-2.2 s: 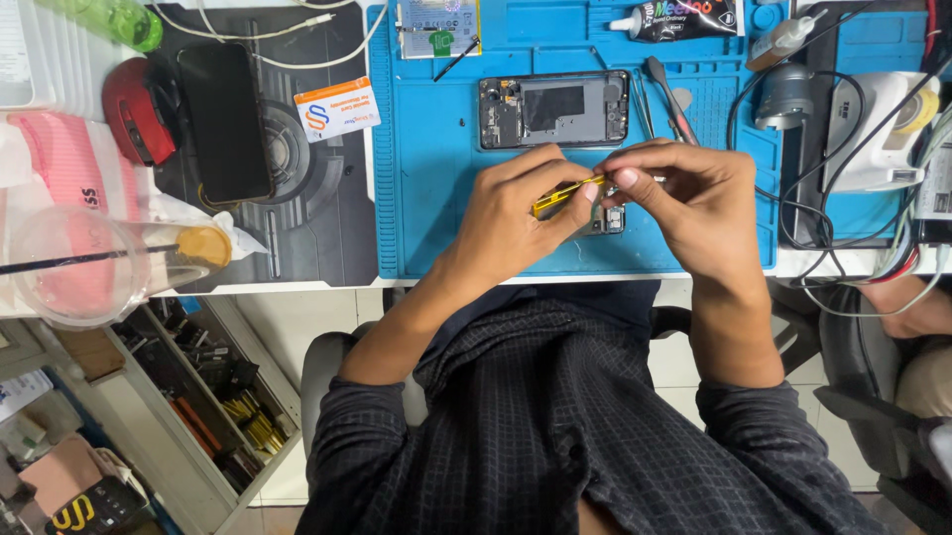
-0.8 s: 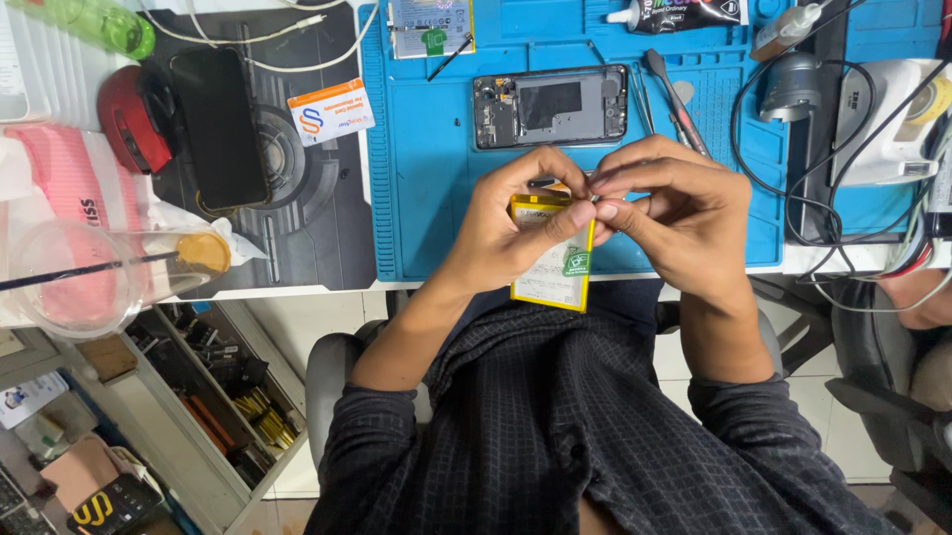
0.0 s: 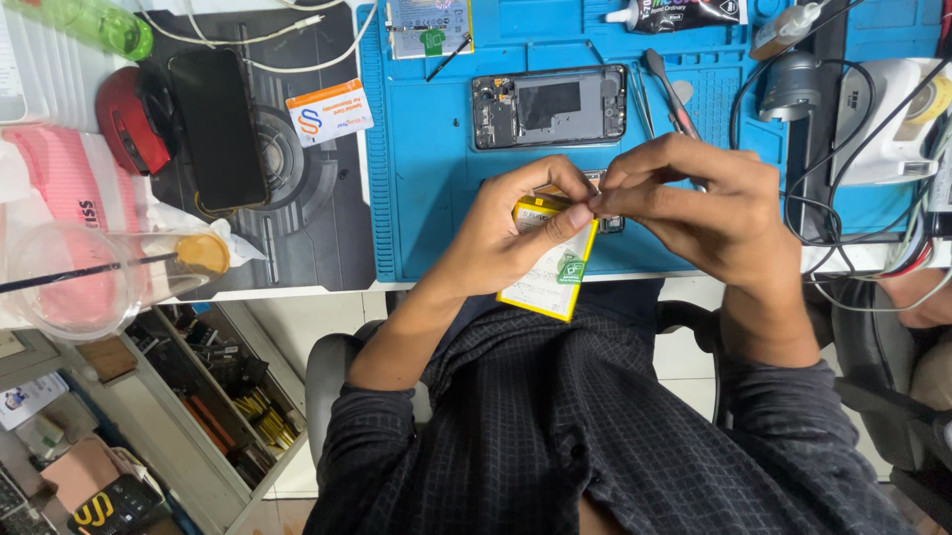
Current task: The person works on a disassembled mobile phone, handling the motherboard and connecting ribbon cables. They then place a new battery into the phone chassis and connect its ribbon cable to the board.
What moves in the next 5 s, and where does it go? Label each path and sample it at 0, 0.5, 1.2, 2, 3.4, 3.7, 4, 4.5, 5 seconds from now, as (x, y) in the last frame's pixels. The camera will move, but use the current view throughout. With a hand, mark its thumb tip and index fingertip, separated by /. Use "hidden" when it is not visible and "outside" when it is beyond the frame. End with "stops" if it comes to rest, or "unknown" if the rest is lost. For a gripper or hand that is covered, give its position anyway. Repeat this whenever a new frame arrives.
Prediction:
yellow-edged phone battery with green tab: (547, 259) (542, 259) (544, 266) (546, 265) (551, 269) (545, 261) (551, 259) (540, 234) (529, 185)
left hand: (591, 218)/(583, 215) (588, 224)/(582, 217) (590, 225)/(585, 219) (596, 228)/(584, 222) (590, 222)/(585, 221) (578, 202)/(574, 202) (587, 208)/(582, 205) (561, 175)/(562, 174) (521, 149)/(525, 132)
right hand: (609, 208)/(605, 193) (618, 220)/(610, 208) (607, 224)/(607, 208) (633, 222)/(612, 207) (625, 186)/(614, 192) (627, 183)/(624, 194) (605, 201)/(617, 192) (629, 172)/(629, 175) (657, 47)/(674, 45)

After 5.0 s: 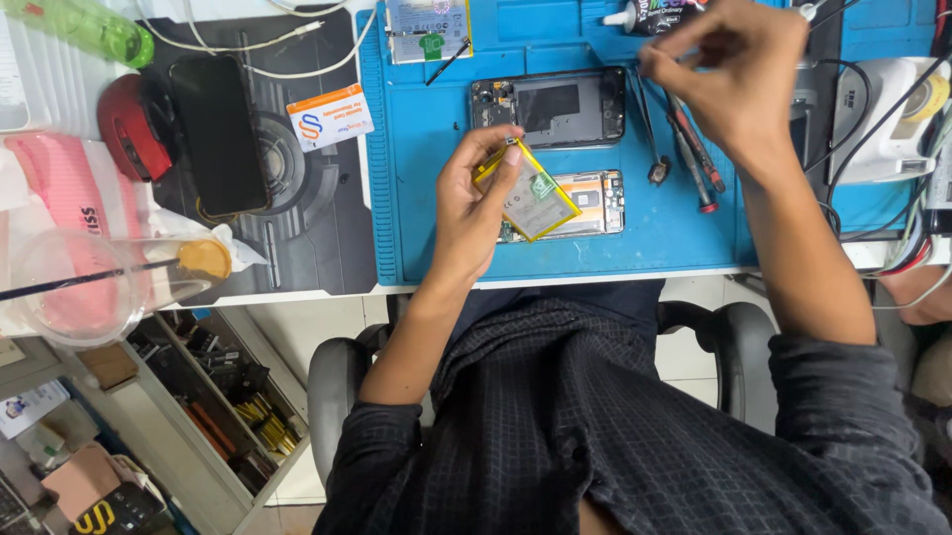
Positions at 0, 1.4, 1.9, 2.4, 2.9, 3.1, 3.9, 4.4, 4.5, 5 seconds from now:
yellow-edged phone battery with green tab: (527, 190) (491, 157) (528, 143) (575, 169) (574, 167) (576, 165) (586, 197) (585, 186) (583, 194) (579, 203)
left hand: (517, 154)/(521, 138) (453, 130)/(473, 113) (492, 116)/(515, 100) (552, 140)/(582, 121) (556, 138)/(574, 112) (558, 138)/(568, 114) (551, 169)/(546, 163) (539, 173)/(539, 155) (538, 185)/(528, 152) (531, 251)/(533, 168)
right hand: (651, 52)/(668, 50) (615, 8)/(619, 2) (604, 101)/(558, 100) (614, 155)/(582, 159) (614, 152)/(584, 162) (620, 149)/(589, 155) (612, 179)/(594, 159) (600, 221)/(584, 150) (608, 226)/(581, 160) (600, 208)/(580, 169)

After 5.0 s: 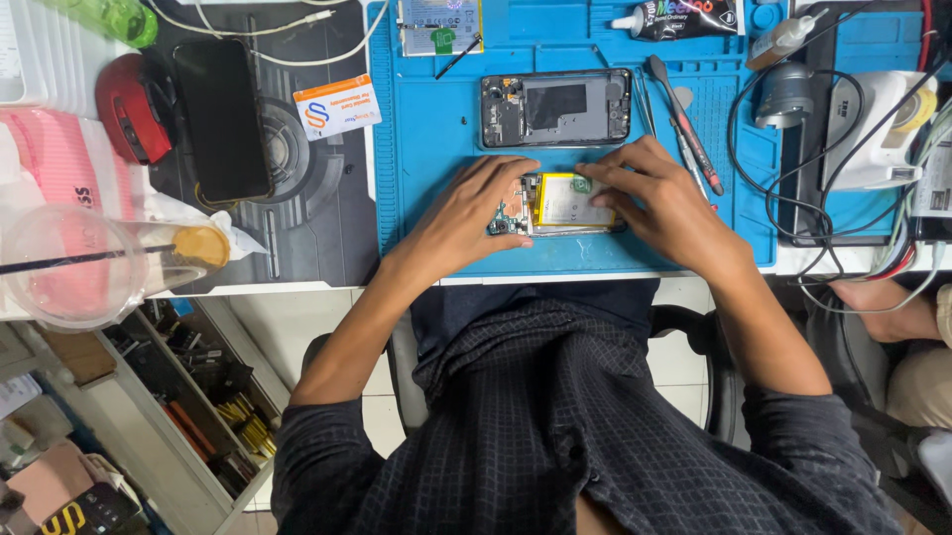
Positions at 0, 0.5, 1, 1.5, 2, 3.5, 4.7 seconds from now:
left hand: (528, 247)/(533, 164) (537, 199)/(545, 169) (552, 178)/(548, 171) (545, 167)/(544, 165) (545, 166)/(545, 164) (548, 173)/(545, 165) (336, 76)/(281, 20)
right hand: (597, 206)/(579, 167) (606, 212)/(593, 189) (603, 200)/(597, 181) (596, 196)/(591, 178) (597, 190)/(590, 170) (584, 205)/(577, 178) (583, 214)/(573, 191)

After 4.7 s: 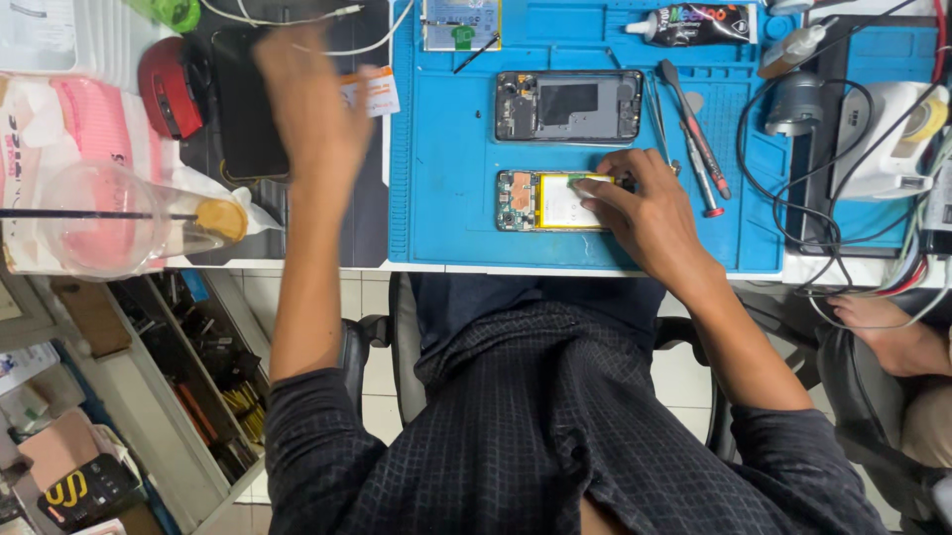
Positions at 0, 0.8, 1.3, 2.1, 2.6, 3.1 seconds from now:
left hand: (365, 73)/(319, 19) (340, 105)/(218, 52) (544, 205)/(556, 180) (535, 186)/(551, 174) (527, 197)/(562, 160) (532, 194)/(552, 182)
right hand: (590, 211)/(581, 187) (589, 213)/(581, 188) (593, 209)/(589, 184) (606, 186)/(593, 166) (605, 191)/(601, 174) (618, 171)/(620, 164)

